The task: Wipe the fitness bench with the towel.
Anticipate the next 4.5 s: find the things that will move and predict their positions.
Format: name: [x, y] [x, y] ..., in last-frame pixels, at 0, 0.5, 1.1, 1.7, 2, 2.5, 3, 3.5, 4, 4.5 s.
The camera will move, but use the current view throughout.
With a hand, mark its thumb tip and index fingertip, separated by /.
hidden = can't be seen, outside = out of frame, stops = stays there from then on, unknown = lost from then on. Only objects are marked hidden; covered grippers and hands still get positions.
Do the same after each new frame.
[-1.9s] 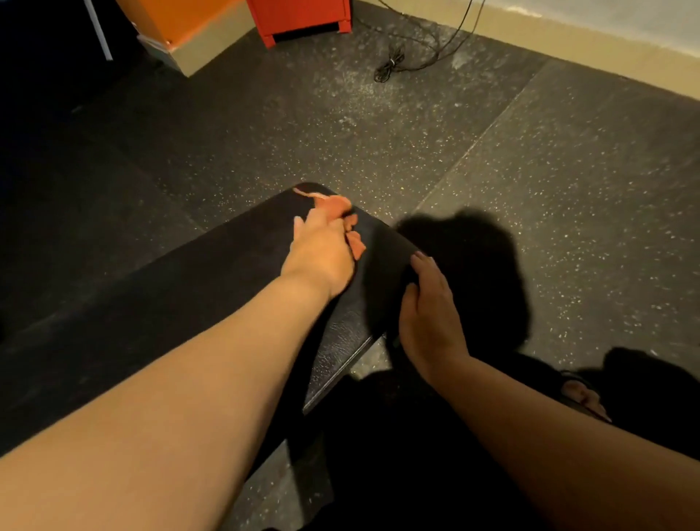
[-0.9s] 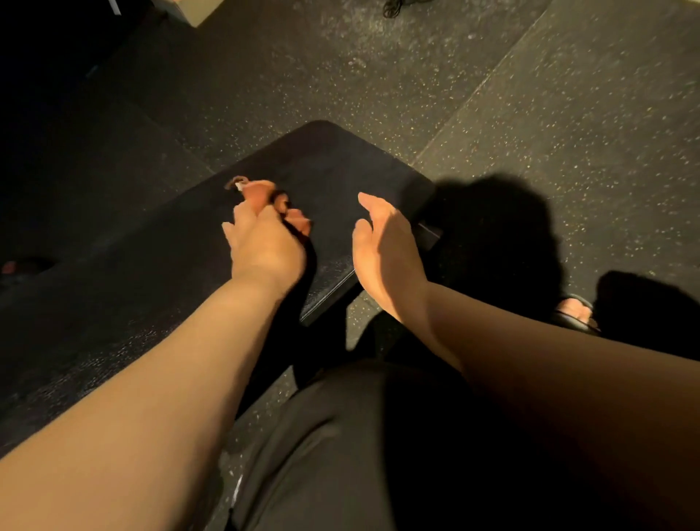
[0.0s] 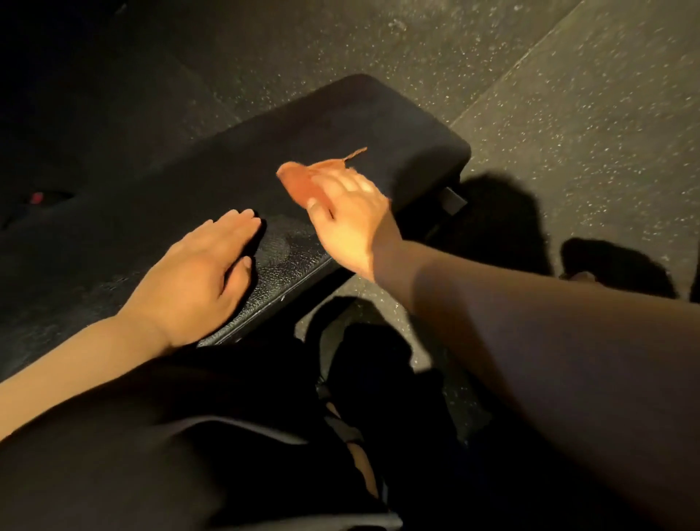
small orange towel: [313, 184] [300, 203] [163, 281] [124, 313] [216, 235] [194, 238] [137, 277] [111, 270] [122, 298] [156, 315]
left hand: [245, 259]/[258, 218] [169, 299]/[180, 256] [121, 326]/[134, 280] [67, 354]/[67, 305] [71, 347]/[66, 299] [65, 350]/[62, 301] [74, 354]/[49, 311] [59, 342]/[72, 300] [49, 397]/[31, 351] [54, 402]/[37, 358]
right hand: [314, 204]/[308, 183] [305, 222]/[290, 196] [177, 302]/[169, 270] [157, 324]/[137, 286] [194, 258]/[217, 242] [201, 260]/[198, 231] [155, 312]/[168, 284] [128, 293]/[107, 252] [124, 328]/[154, 300] [146, 333]/[164, 329]

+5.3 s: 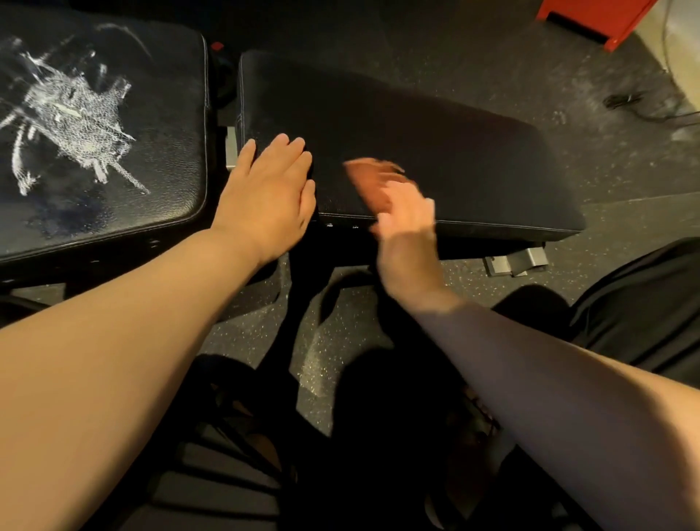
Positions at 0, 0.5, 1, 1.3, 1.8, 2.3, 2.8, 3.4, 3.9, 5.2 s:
small orange towel: [376, 184] [449, 190] [450, 191] [423, 196] [351, 187] [312, 173] [293, 134] [251, 60] [277, 149] [355, 193]
left hand: [308, 182]/[304, 155] [318, 180]/[310, 152] [320, 180]/[314, 150] [320, 180]/[316, 153] [311, 178]/[310, 154] [278, 164]/[278, 138] [262, 177]/[257, 137] [254, 159]/[238, 113] [240, 153]/[236, 115] [336, 191]/[342, 158]
right hand: [384, 219]/[379, 191] [450, 213]/[455, 185] [447, 192]/[463, 189] [405, 202]/[441, 204] [354, 196]/[360, 184] [322, 170]/[317, 149] [292, 123]/[289, 117] [253, 60]/[255, 59] [278, 156]/[263, 119] [344, 222]/[335, 195]

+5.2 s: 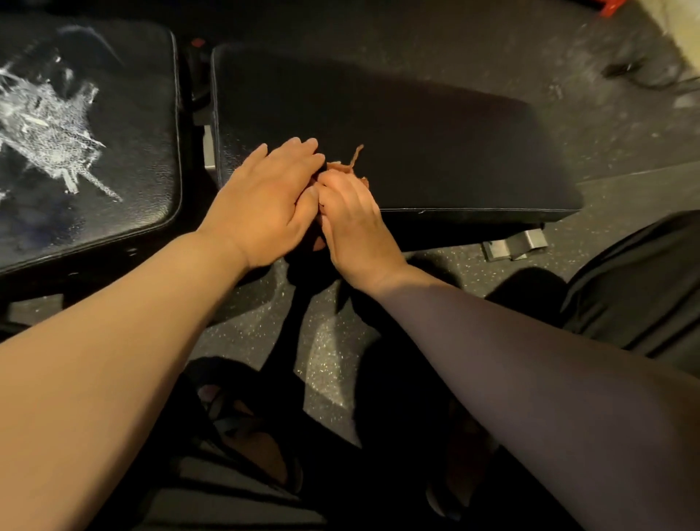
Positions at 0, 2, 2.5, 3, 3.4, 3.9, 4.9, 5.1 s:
small orange towel: [337, 186] hidden hidden [326, 195] [319, 198] [364, 185] [323, 195] [297, 194]
left hand: [314, 185]/[320, 151] [270, 181]/[288, 151] [261, 177]/[285, 142] [257, 173]/[282, 141] [259, 176]/[281, 144] [261, 183]/[282, 151] [264, 179]/[284, 147] [257, 168]/[264, 134]

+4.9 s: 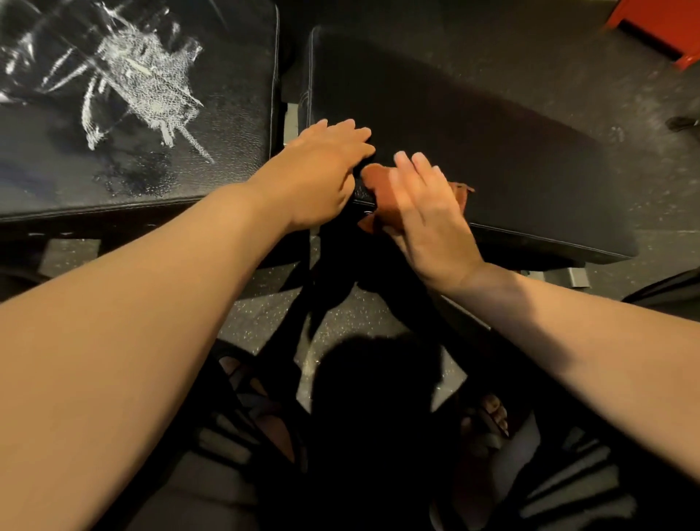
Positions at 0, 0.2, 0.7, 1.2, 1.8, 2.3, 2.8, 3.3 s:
small orange towel: [399, 195] [373, 189] [380, 186] [375, 183] [397, 187] [381, 190] [374, 189] [378, 193]
left hand: [349, 169]/[372, 139] [345, 156]/[355, 124] [333, 160]/[357, 128] [336, 161]/[360, 133] [327, 157]/[357, 118] [332, 162]/[358, 131] [341, 159]/[355, 137] [341, 161]/[356, 134]
right hand: [385, 221]/[394, 167] [368, 204]/[356, 152] [361, 214]/[373, 149] [366, 215]/[371, 152] [395, 219]/[407, 159] [372, 217]/[390, 156] [370, 219]/[379, 154] [381, 224]/[381, 159]

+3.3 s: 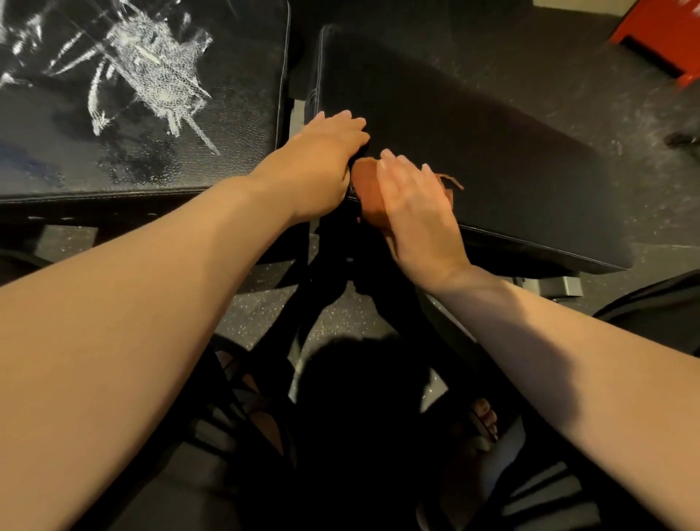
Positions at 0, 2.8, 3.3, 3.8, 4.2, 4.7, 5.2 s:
small orange towel: [381, 193] [595, 263] [382, 232] [403, 209] [408, 232] [364, 190] [423, 191]
left hand: [346, 158]/[363, 133] [357, 179]/[373, 141] [355, 180]/[374, 143] [321, 154]/[342, 119] [308, 135]/[336, 111] [300, 120]/[324, 96] [292, 115]/[320, 103]
right hand: [382, 224]/[385, 159] [551, 247]/[556, 259] [434, 226]/[407, 232] [357, 224]/[352, 221] [396, 232]/[391, 223] [419, 160]/[406, 184] [377, 172]/[401, 154]

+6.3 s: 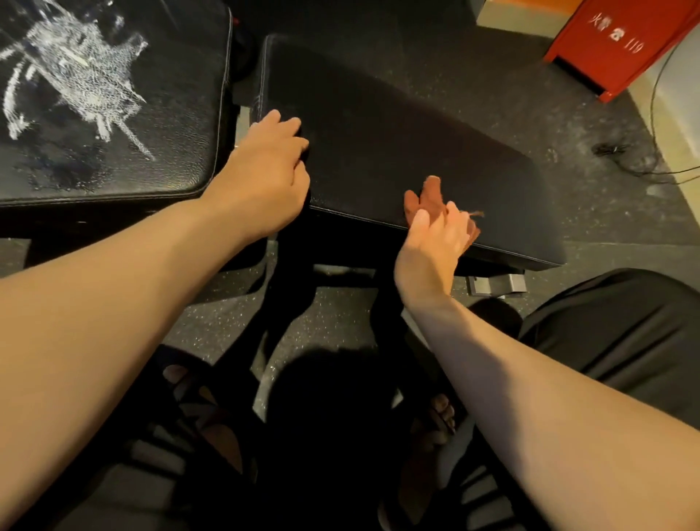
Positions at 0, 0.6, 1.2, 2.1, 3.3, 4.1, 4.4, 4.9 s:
small orange towel: [437, 210] [443, 189] [326, 87] [322, 116] [427, 192] [425, 206] [457, 218] [266, 145]
left hand: [296, 162]/[297, 153] [269, 158]/[271, 113] [249, 158]/[243, 103] [277, 145]/[259, 88] [326, 196]/[325, 166] [380, 216]/[392, 179] [361, 217]/[389, 184] [249, 153]/[255, 175]
right hand: [425, 214]/[434, 205] [417, 173]/[417, 164] [267, 81]/[264, 63] [284, 137]/[271, 93] [420, 198]/[427, 192] [407, 228]/[417, 209] [443, 215]/[460, 221] [255, 154]/[246, 143]

